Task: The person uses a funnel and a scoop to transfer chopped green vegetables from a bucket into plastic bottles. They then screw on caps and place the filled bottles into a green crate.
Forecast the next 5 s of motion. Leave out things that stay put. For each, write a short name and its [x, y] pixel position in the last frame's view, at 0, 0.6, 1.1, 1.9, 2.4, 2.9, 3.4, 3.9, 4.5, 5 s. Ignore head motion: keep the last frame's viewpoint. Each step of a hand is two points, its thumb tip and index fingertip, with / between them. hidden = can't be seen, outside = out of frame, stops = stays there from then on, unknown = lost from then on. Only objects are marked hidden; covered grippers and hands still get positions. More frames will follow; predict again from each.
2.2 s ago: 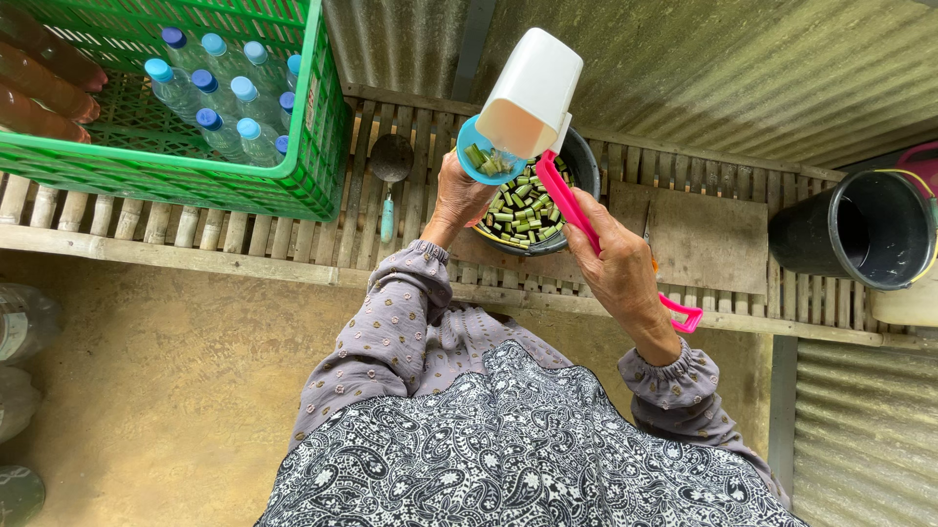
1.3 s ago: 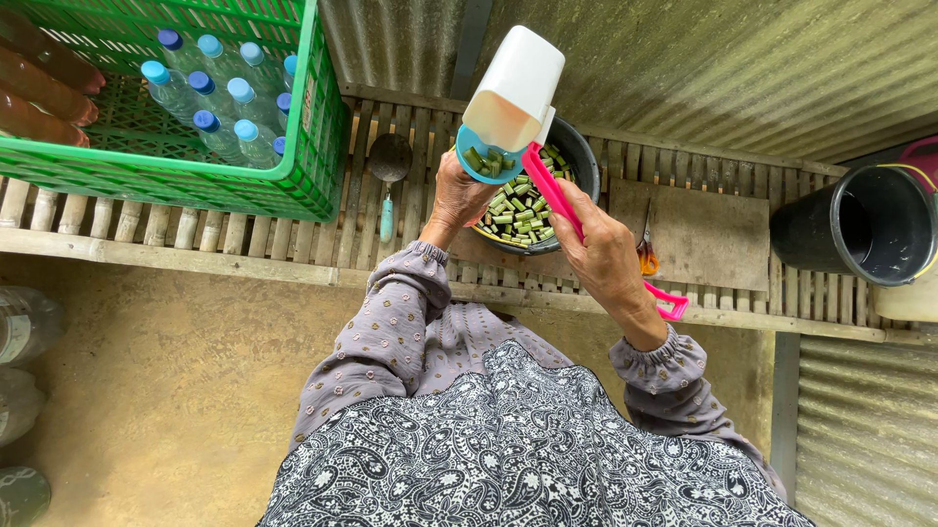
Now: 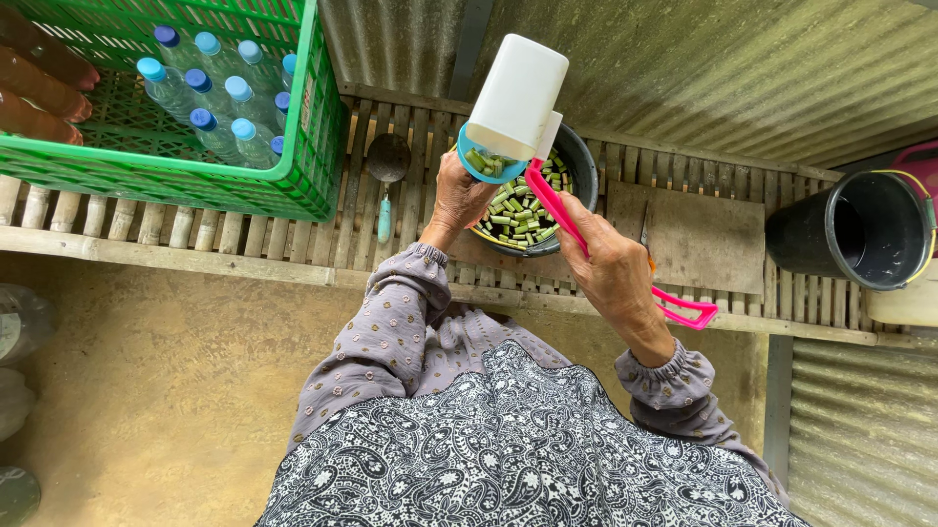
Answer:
white scoop with pink handle: [535, 161] [569, 148] [528, 196] [580, 155] [551, 156] [550, 158] stops
left hand: [513, 170]/[505, 164] [505, 173]/[493, 162] [500, 179]/[491, 163] [503, 172]/[483, 151] [504, 175]/[490, 162] stops
right hand: [558, 231]/[564, 192] [582, 219]/[591, 182] [536, 218]/[537, 211] [605, 228]/[601, 195] [570, 232]/[575, 192] [569, 235]/[578, 195] stops

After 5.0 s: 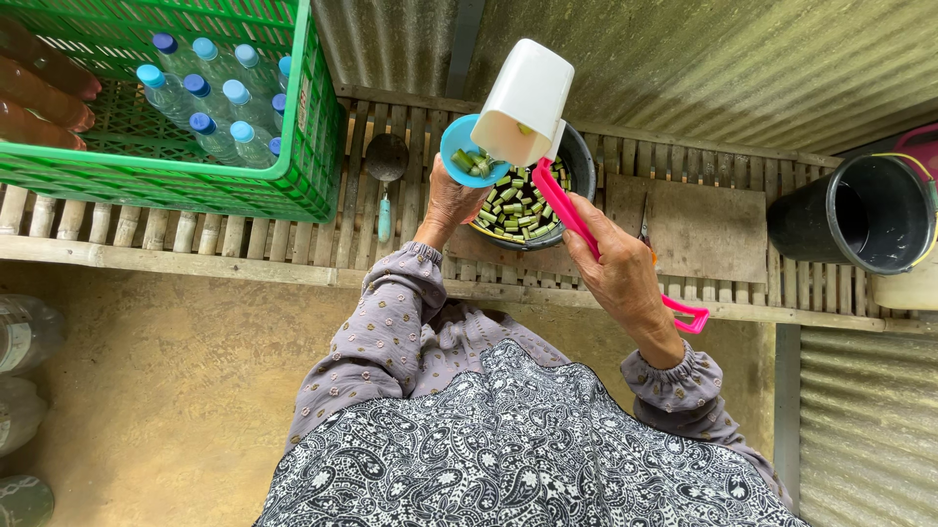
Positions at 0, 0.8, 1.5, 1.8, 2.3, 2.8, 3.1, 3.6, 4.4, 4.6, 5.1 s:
white scoop with pink handle: [542, 158] [542, 158] [542, 160] [542, 161] [554, 158] [535, 194] [535, 201] [579, 162] [543, 149] stops
right hand: [565, 235]/[573, 194] [566, 234]/[574, 195] [565, 235]/[573, 195] [566, 234]/[572, 196] [575, 234]/[580, 197] [556, 217]/[552, 211] [546, 228]/[545, 215] [600, 225]/[596, 197] [564, 225]/[571, 184] stops

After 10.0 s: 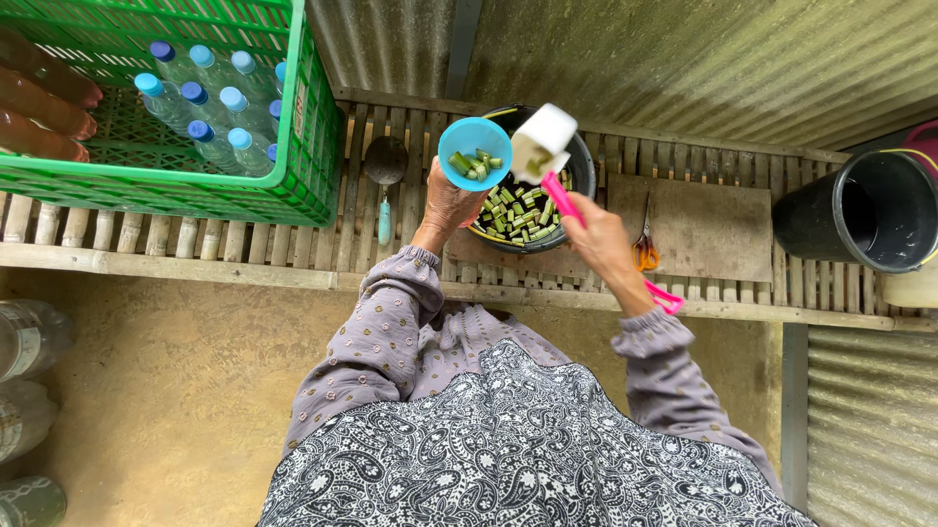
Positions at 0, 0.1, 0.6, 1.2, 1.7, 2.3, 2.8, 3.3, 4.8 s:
white scoop with pink handle: [550, 176] [535, 188] [547, 192] [562, 146] [547, 149] [547, 154] [545, 156] [544, 157] [576, 153]
left hand: [497, 175]/[477, 159] [497, 178]/[480, 163] [501, 179]/[478, 156] [504, 176]/[495, 162] [507, 175]/[495, 168] [507, 171]/[499, 170] [507, 169]/[498, 170] [517, 179]/[502, 160] [509, 181]/[498, 159]
right hand: [566, 217]/[564, 197] [554, 218]/[551, 209] [562, 223]/[558, 207] [588, 225]/[590, 185] [567, 224]/[570, 186] [566, 229]/[573, 188] [565, 229]/[572, 190] [565, 230]/[571, 192] [593, 228]/[591, 196]

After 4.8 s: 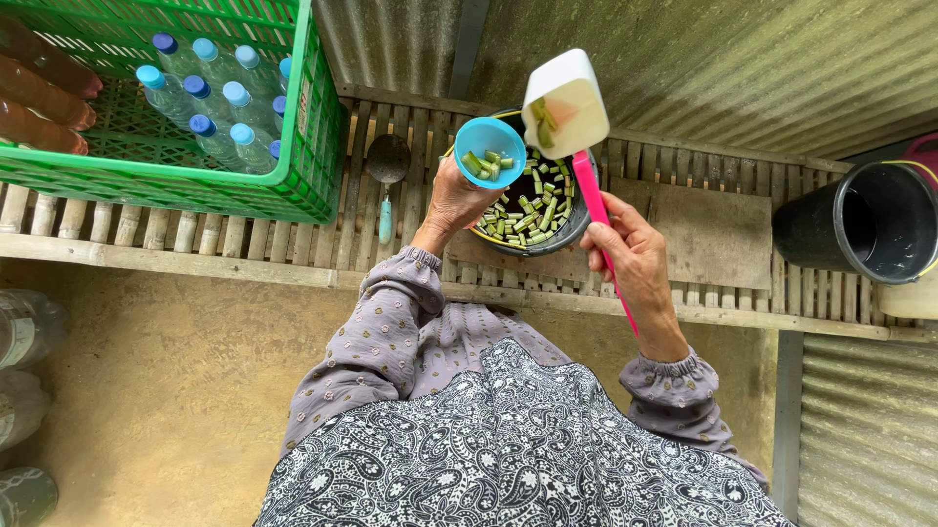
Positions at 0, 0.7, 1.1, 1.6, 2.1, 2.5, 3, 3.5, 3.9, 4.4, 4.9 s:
white scoop with pink handle: [579, 152] [524, 191] [520, 192] [534, 176] stops
blue plastic funnel: [490, 152] [478, 158] [479, 160] [485, 156] [504, 139] [525, 176] [509, 209] [545, 205] [633, 234] [579, 238] [583, 235]
clear plastic bottle of reddish liquid: hidden hidden hidden hidden [470, 189] [470, 195] [469, 202] [480, 197] [485, 192] stops
dark blue bottle cap: hidden hidden hidden hidden hidden hidden hidden hidden hidden [568, 210] [586, 196]
left hand: [511, 179]/[501, 156] [502, 185]/[490, 168] [502, 187]/[490, 168] [503, 182]/[478, 151] [497, 199]/[471, 155] [495, 208]/[472, 161] [494, 214]/[472, 170] [504, 211]/[484, 167] [499, 201]/[479, 159] [498, 200]/[485, 153] [495, 208]/[485, 158]
right hand: [595, 228]/[594, 195] [531, 226]/[532, 211] [530, 203]/[539, 180] [494, 194]/[494, 180] [507, 182]/[508, 171] [525, 202]/[528, 199] [514, 217]/[514, 223] [549, 220]/[547, 221] [628, 245]/[638, 239] [575, 245]/[578, 239] [569, 210]/[569, 205]

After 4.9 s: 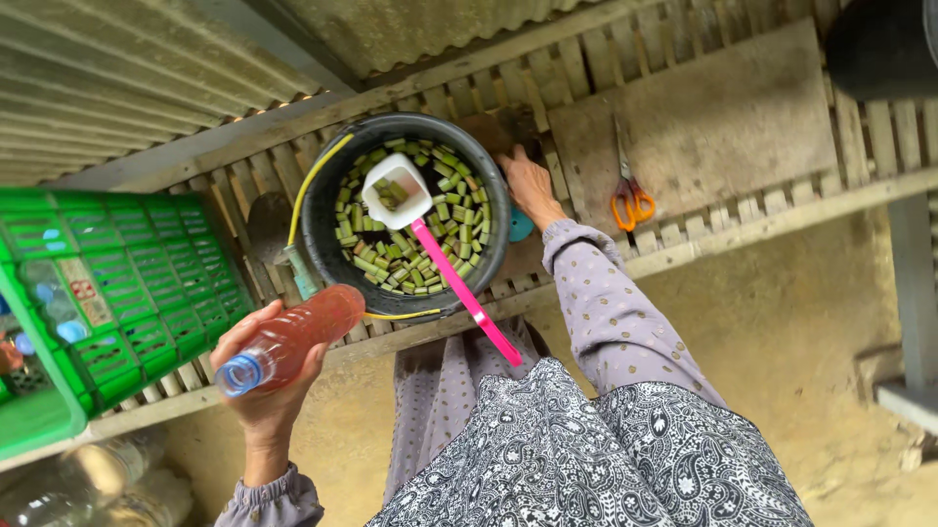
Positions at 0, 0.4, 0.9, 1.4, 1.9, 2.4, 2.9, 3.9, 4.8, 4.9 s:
clear plastic bottle of reddish liquid: [293, 340] [290, 352] [283, 343] [283, 356] [293, 332] [299, 324] [264, 456] [263, 365] [267, 388] [245, 406]
dark blue bottle cap: [505, 149] [512, 132] [235, 403] [224, 409] [231, 383] [221, 401] [183, 484] [212, 399] [202, 420] [169, 448]
left hand: [324, 345]/[255, 317] [325, 350]/[263, 326] [321, 342]/[249, 308] [313, 354]/[249, 326] [327, 339]/[263, 300] [338, 337]/[278, 300] [330, 463]/[315, 380] [336, 350]/[284, 297] [339, 383]/[286, 306] [322, 395]/[269, 323]
right hand: [495, 172]/[495, 161] [502, 141]/[507, 115] [263, 410]/[208, 396] [256, 411]/[210, 410] [250, 400]/[208, 369] [241, 411]/[192, 390] [190, 522]/[179, 452] [230, 412]/[186, 384] [204, 446]/[189, 396] [180, 471]/[154, 426]

